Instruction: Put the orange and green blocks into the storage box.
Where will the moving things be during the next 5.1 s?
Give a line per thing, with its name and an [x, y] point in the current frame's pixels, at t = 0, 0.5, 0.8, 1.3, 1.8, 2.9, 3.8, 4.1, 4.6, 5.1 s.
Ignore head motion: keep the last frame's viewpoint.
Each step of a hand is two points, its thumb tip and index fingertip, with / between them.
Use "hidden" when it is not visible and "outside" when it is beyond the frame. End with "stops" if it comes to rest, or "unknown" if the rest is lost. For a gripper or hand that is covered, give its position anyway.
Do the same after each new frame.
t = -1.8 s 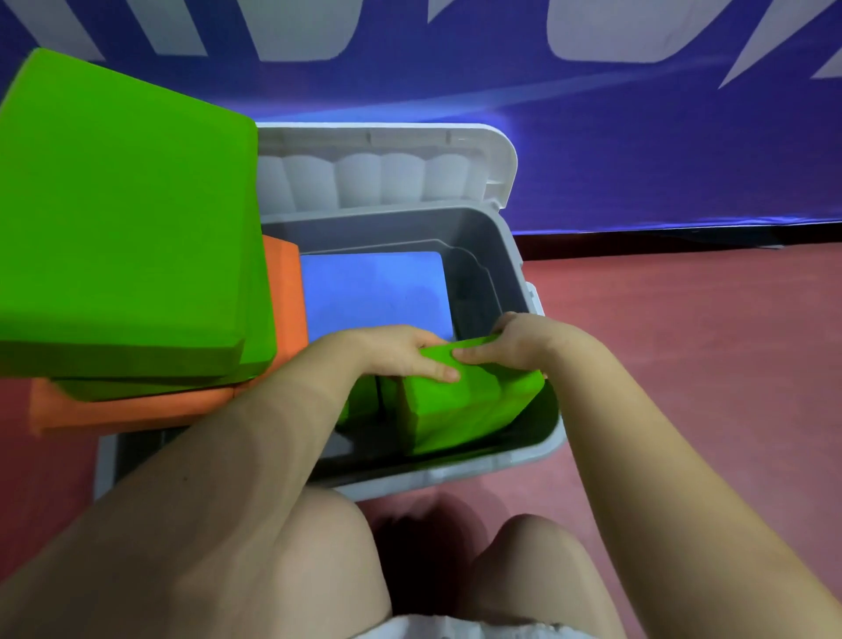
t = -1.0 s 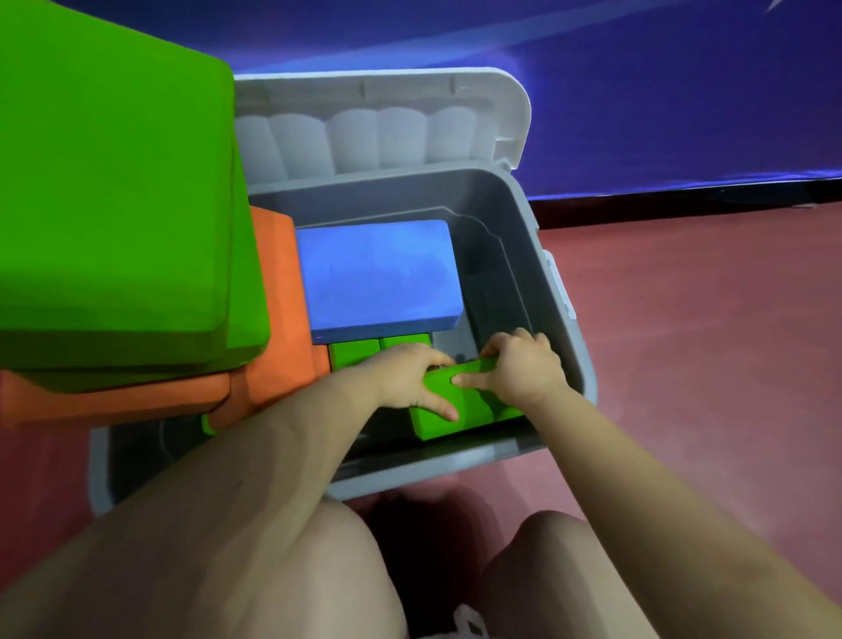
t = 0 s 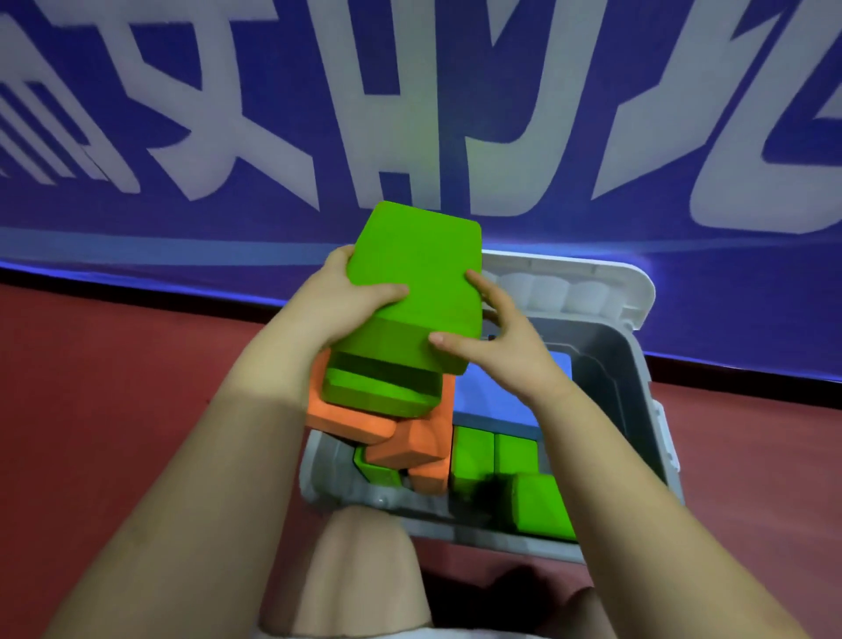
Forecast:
green foam block: [414, 283] [554, 334] [521, 404] [500, 432] [454, 457] [440, 497] stops
green foam block: [382, 385] [382, 385] [382, 385] [382, 385] [382, 385] [382, 385] [382, 385] [405, 326] [407, 336] [420, 352]
left hand: [405, 281]/[360, 242] [552, 293]/[501, 310] [508, 364]/[456, 385] [478, 386]/[438, 408] [441, 426]/[408, 429] [425, 487]/[383, 489] [469, 399]/[459, 376] [397, 379]/[380, 316] [377, 331]/[347, 300] [385, 300]/[359, 285]
right hand: [425, 340]/[462, 272] [585, 284]/[590, 297] [540, 360]/[543, 380] [509, 385]/[515, 403] [464, 420]/[475, 434] [441, 484]/[477, 478] [493, 406]/[498, 370] [432, 404]/[428, 346] [391, 344]/[397, 307] [384, 318]/[393, 248]

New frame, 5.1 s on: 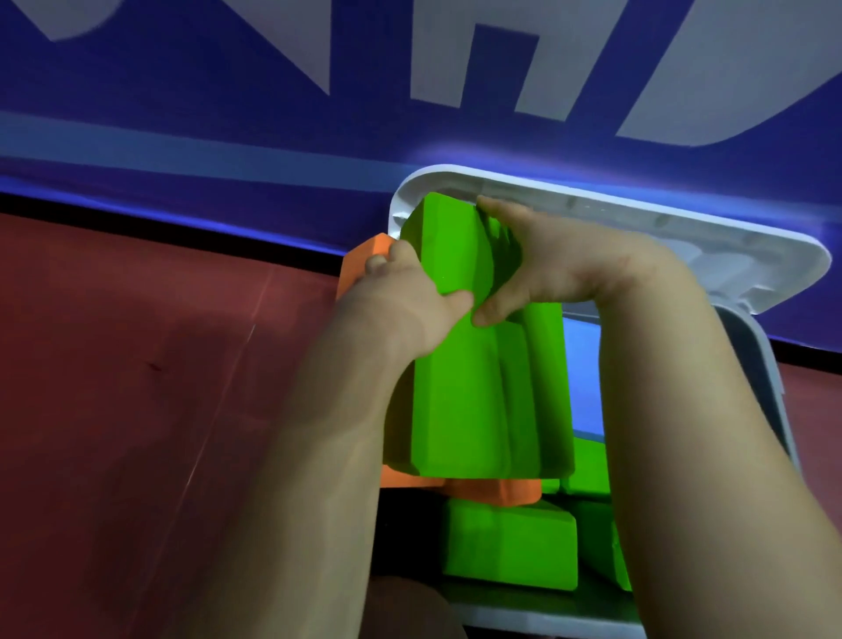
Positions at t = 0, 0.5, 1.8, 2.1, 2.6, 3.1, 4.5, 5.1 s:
green foam block: [480, 343] [564, 406] [767, 513] [734, 454] [493, 375] [579, 396] stops
blue foam block: [584, 375] [584, 375] [584, 375] [584, 375] [584, 375] [601, 366] [785, 446] [720, 416]
left hand: [467, 289]/[408, 249] [562, 268]/[503, 251] [608, 417]/[583, 368] [704, 345]/[656, 318] [459, 309]/[437, 284] [642, 410]/[631, 367] [729, 391]/[680, 375] [666, 401]/[620, 356]
right hand: [474, 328]/[473, 189] [576, 304]/[623, 196] [770, 463]/[798, 440] [746, 403]/[725, 389] [512, 367]/[526, 332] [641, 398]/[669, 393] outside [736, 394]/[785, 357]

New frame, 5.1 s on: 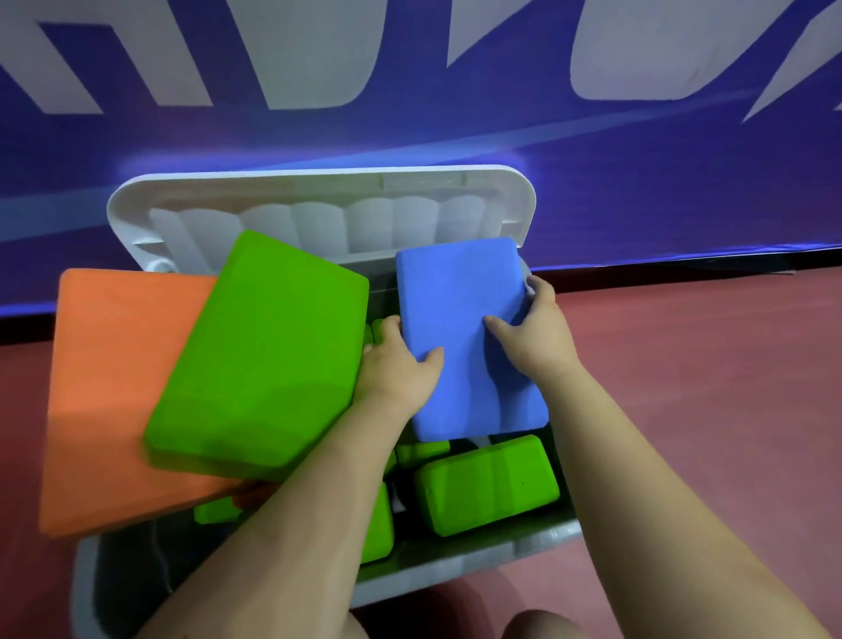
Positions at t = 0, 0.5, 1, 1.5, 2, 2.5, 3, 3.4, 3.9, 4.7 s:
green foam block: [263, 356] [263, 356] [305, 345] [379, 334] [458, 343] [448, 345] stops
orange foam block: [112, 395] [112, 395] [112, 395] [112, 395] [112, 395] [131, 387] [294, 357] [283, 350] [317, 358] [309, 369]
orange foam block: [221, 487] [221, 487] [221, 487] [221, 487] [221, 487] [221, 487] [234, 412] [202, 409] [225, 411] [236, 403]
blue foam block: [470, 337] [460, 359] [470, 439] stops
left hand: [436, 342]/[395, 315] [459, 406]/[417, 329] [321, 328]/[260, 253] [362, 331]/[321, 293] [419, 361]/[386, 312] [159, 381]/[98, 388] [275, 411]/[249, 419] [236, 400]/[184, 400] [278, 402]/[250, 363] [277, 413]/[225, 370]
right hand: [489, 316]/[521, 271] [460, 353]/[496, 307] [333, 370]/[363, 363] [395, 345]/[452, 294] [447, 347]/[481, 282] [188, 421]/[250, 386] [339, 361]/[386, 303] [334, 353]/[376, 306] [348, 368]/[404, 303] [285, 416]/[341, 330]

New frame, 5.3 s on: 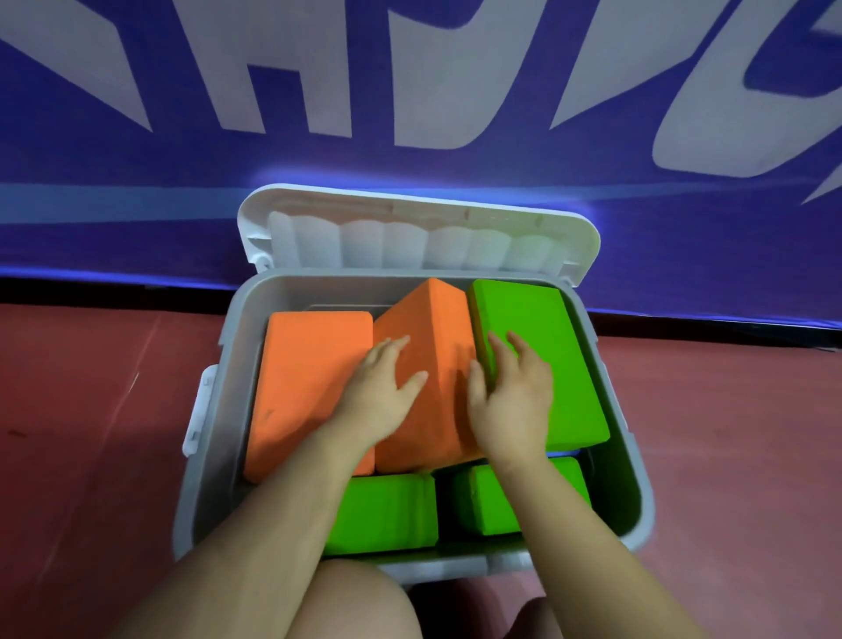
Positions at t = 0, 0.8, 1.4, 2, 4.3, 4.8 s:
green foam block: [542, 358] [528, 304] [296, 355] [275, 357] stops
orange foam block: [428, 375] [458, 442] [439, 374] [430, 372] [405, 379] [404, 378]
left hand: [422, 369]/[407, 333] [465, 320]/[453, 307] [328, 370]/[319, 297] [446, 400]/[429, 342] unknown
right hand: [474, 364]/[494, 341] [557, 325]/[587, 303] [430, 380]/[491, 335] [461, 373]/[475, 361] [422, 389]/[421, 333] [413, 406]/[414, 335]

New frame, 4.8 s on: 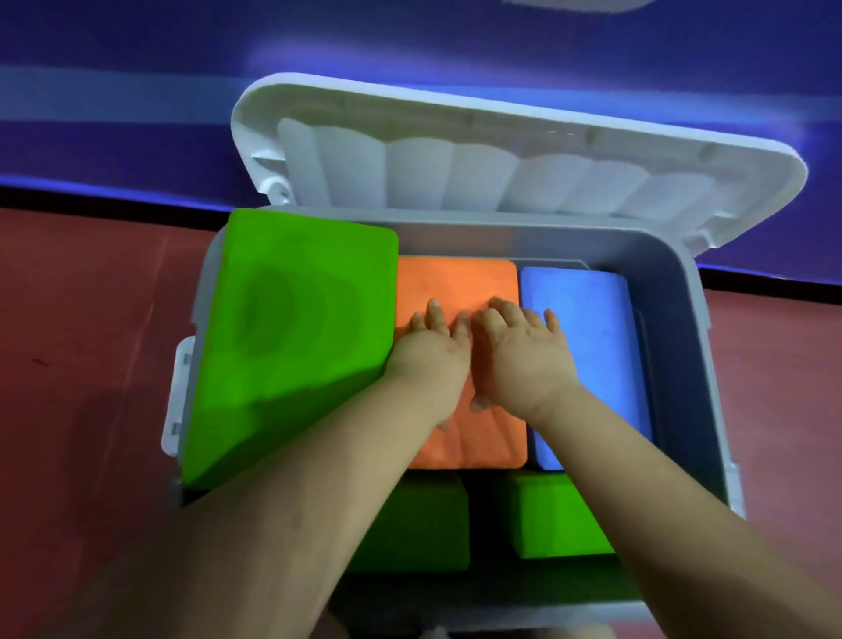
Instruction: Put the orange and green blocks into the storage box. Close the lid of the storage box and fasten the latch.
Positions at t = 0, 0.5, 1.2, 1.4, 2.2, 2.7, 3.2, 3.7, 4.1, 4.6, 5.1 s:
green foam block: [292, 336] [292, 336] [391, 358] [429, 364] [465, 411] [467, 410] [467, 410] [467, 410] [467, 410] hidden hidden
orange foam block: [460, 362] [461, 369] [457, 279] [457, 279] [457, 279] [457, 279] [457, 279] [457, 279] [457, 279] hidden hidden
white storage box lid: [516, 161] [516, 161] [516, 161] [516, 161] [516, 161] [506, 170] [503, 166] [609, 51] [678, 204] [510, 411] [508, 388]
left hand: [452, 341]/[443, 310] [457, 369]/[456, 356] [411, 435]/[359, 406] [369, 390]/[316, 350] [380, 334]/[304, 304] [431, 149]/[403, 75] [435, 82]/[410, 76] unknown
right hand: [470, 403]/[478, 306] [475, 406]/[482, 316] [461, 385]/[478, 304] [497, 389]/[579, 335] [530, 357]/[600, 292] [522, 119]/[556, 91] [496, 104]/[541, 105] unknown

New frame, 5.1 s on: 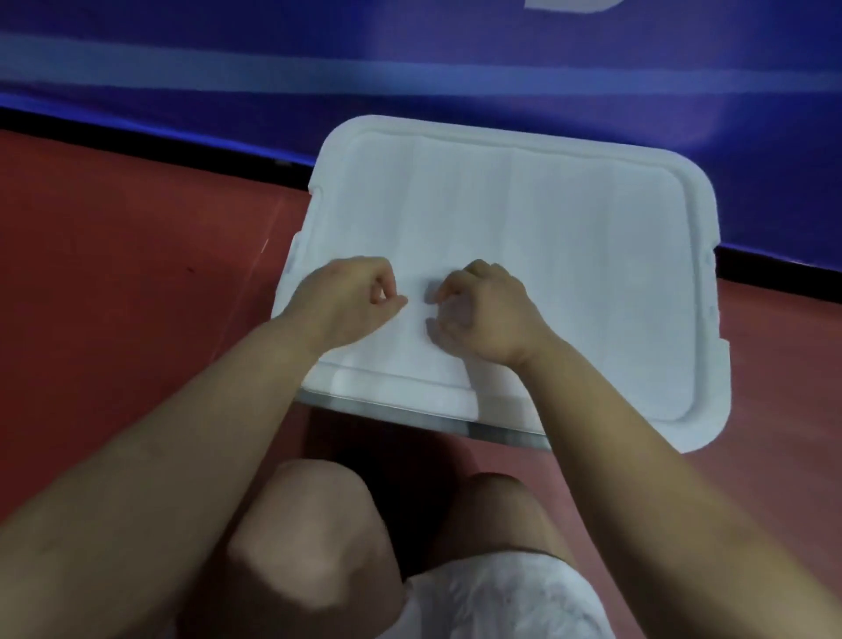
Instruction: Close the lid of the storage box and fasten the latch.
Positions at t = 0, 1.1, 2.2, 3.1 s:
white storage box lid: [513, 277] [499, 289] stops
left hand: [406, 300]/[390, 298] [321, 265]/[282, 258] [371, 242]/[366, 199] [691, 301]/[703, 276]
right hand: [431, 320]/[435, 295] [290, 217]/[295, 203] [396, 231]/[397, 210] [685, 315]/[684, 344]

